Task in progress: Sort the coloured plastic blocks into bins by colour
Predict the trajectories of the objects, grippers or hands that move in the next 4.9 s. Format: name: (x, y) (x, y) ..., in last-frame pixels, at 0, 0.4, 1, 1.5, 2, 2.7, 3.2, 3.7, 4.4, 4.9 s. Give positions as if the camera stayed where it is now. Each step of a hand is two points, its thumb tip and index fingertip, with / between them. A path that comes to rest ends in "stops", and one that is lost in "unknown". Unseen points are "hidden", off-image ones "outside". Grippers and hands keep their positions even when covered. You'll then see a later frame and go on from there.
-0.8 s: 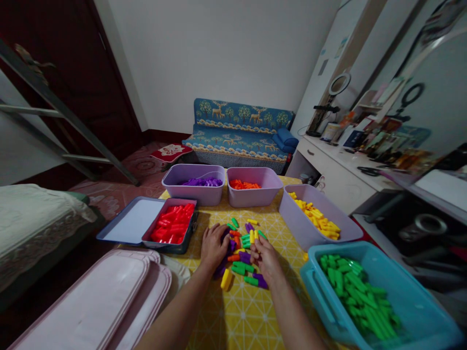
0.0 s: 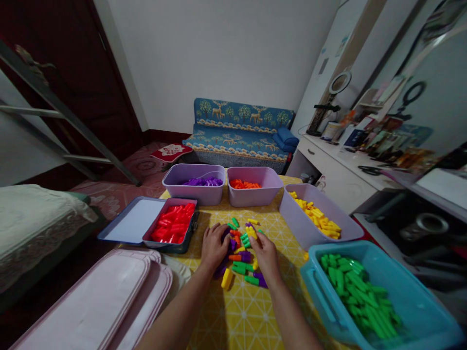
handful of green blocks: hidden hidden hidden (236, 235) (236, 235) (235, 234) (245, 217) (346, 253) hidden hidden
pile of mixed coloured blocks: (242, 255) (242, 255) (242, 255) (242, 255) (239, 257) (244, 255) (244, 255) (244, 255) (244, 255) (245, 243)
left hand: (229, 235)/(231, 227) (229, 235)/(230, 227) (228, 234)/(231, 227) (228, 234)/(231, 228) (229, 233)/(231, 225) (231, 238)/(236, 230) (244, 221)/(246, 220) (346, 260)/(343, 253) (233, 302)/(236, 247) (242, 256)/(243, 250)
right hand: (251, 235)/(250, 233) (295, 208)/(295, 211) (257, 240)/(254, 232) (274, 245)/(270, 238) (269, 239)/(267, 229) (266, 240)/(267, 230) (258, 240)/(261, 228) stops

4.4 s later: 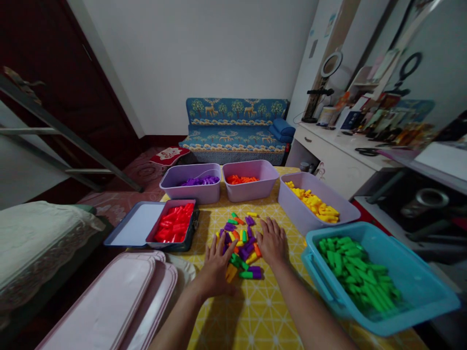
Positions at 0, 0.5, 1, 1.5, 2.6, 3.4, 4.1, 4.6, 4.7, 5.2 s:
purple block: hidden hidden hidden hidden (221, 232) (218, 229) (201, 183) hidden hidden hidden
pile of mixed coloured blocks: (241, 247) (241, 235) (243, 240) stops
left hand: (237, 292)/(236, 240) (243, 249)/(244, 242) (236, 224)/(241, 213) (235, 226)/(240, 220) (221, 243)/(228, 229) (217, 230)/(220, 225) (200, 181)/(200, 177) (235, 239)/(237, 229) (242, 247)/(244, 231) (241, 244)/(244, 232)

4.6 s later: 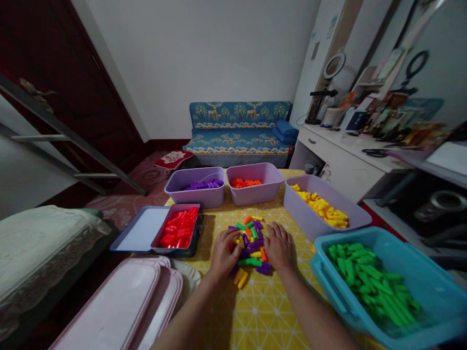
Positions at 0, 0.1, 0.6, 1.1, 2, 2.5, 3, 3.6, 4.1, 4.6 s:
purple block: hidden hidden (243, 245) (241, 244) (206, 187) hidden hidden hidden hidden hidden
pile of mixed coloured blocks: (250, 248) (250, 248) (250, 248) (250, 248) (250, 248) (250, 248) (252, 244) (240, 242) stops
left hand: (240, 244)/(242, 234) (248, 253)/(250, 237) (246, 250)/(250, 237) (246, 244)/(246, 239) (211, 187)/(208, 180) (233, 290)/(229, 240) (246, 259)/(237, 232) (240, 241)/(232, 227) stops
right hand: (267, 236)/(267, 226) (267, 236)/(267, 226) (268, 236)/(268, 226) (268, 236)/(268, 226) (268, 237)/(268, 226) (268, 236)/(268, 226) (268, 237)/(268, 226) (270, 226)/(266, 224) (251, 219)/(245, 218) (250, 219)/(245, 217)

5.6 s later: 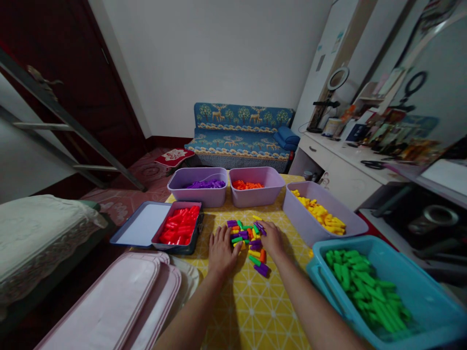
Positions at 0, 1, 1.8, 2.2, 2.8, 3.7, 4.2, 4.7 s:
handful of purple blocks: (260, 228) (274, 234) (249, 228) (223, 189) hidden hidden hidden hidden
right hand: (264, 234)/(257, 223) (271, 235)/(272, 232) (245, 226)/(243, 224) (222, 198)/(221, 193) (275, 240)/(272, 237) unknown

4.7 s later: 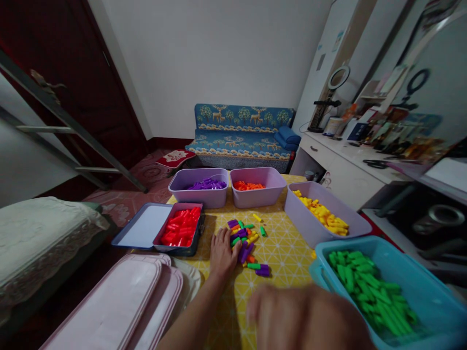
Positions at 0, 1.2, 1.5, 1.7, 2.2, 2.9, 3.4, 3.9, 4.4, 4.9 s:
handful of green blocks: (236, 241) (236, 241) (234, 233) (241, 226) (250, 229) (236, 233) (278, 234) hidden hidden hidden
green block: hidden hidden hidden hidden hidden hidden hidden (241, 242) (243, 244) (235, 229)
left hand: (238, 243)/(232, 231) (234, 246)/(238, 236) (232, 236)/(234, 231) (242, 229)/(241, 225) (252, 230)/(251, 226) (248, 229)/(245, 235) (277, 240)/(280, 243) (292, 250)/(298, 240) (245, 249)/(248, 240) (240, 231)/(240, 234)

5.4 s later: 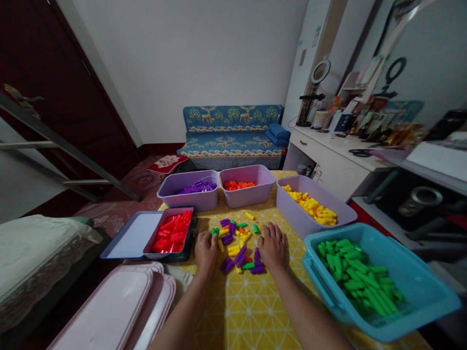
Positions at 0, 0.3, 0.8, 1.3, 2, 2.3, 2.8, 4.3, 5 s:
green block: (215, 231) (220, 231) (228, 232) stops
left hand: (216, 234)/(216, 233) (223, 224)/(221, 218) (231, 233)/(234, 228) (229, 243)/(234, 236) unknown
right hand: (262, 236)/(264, 226) (262, 237)/(264, 226) (262, 236)/(264, 226) (261, 236)/(263, 226) (262, 236)/(264, 226) (262, 236)/(264, 226) (262, 236)/(264, 226) (257, 239)/(250, 232) (257, 238)/(250, 232)

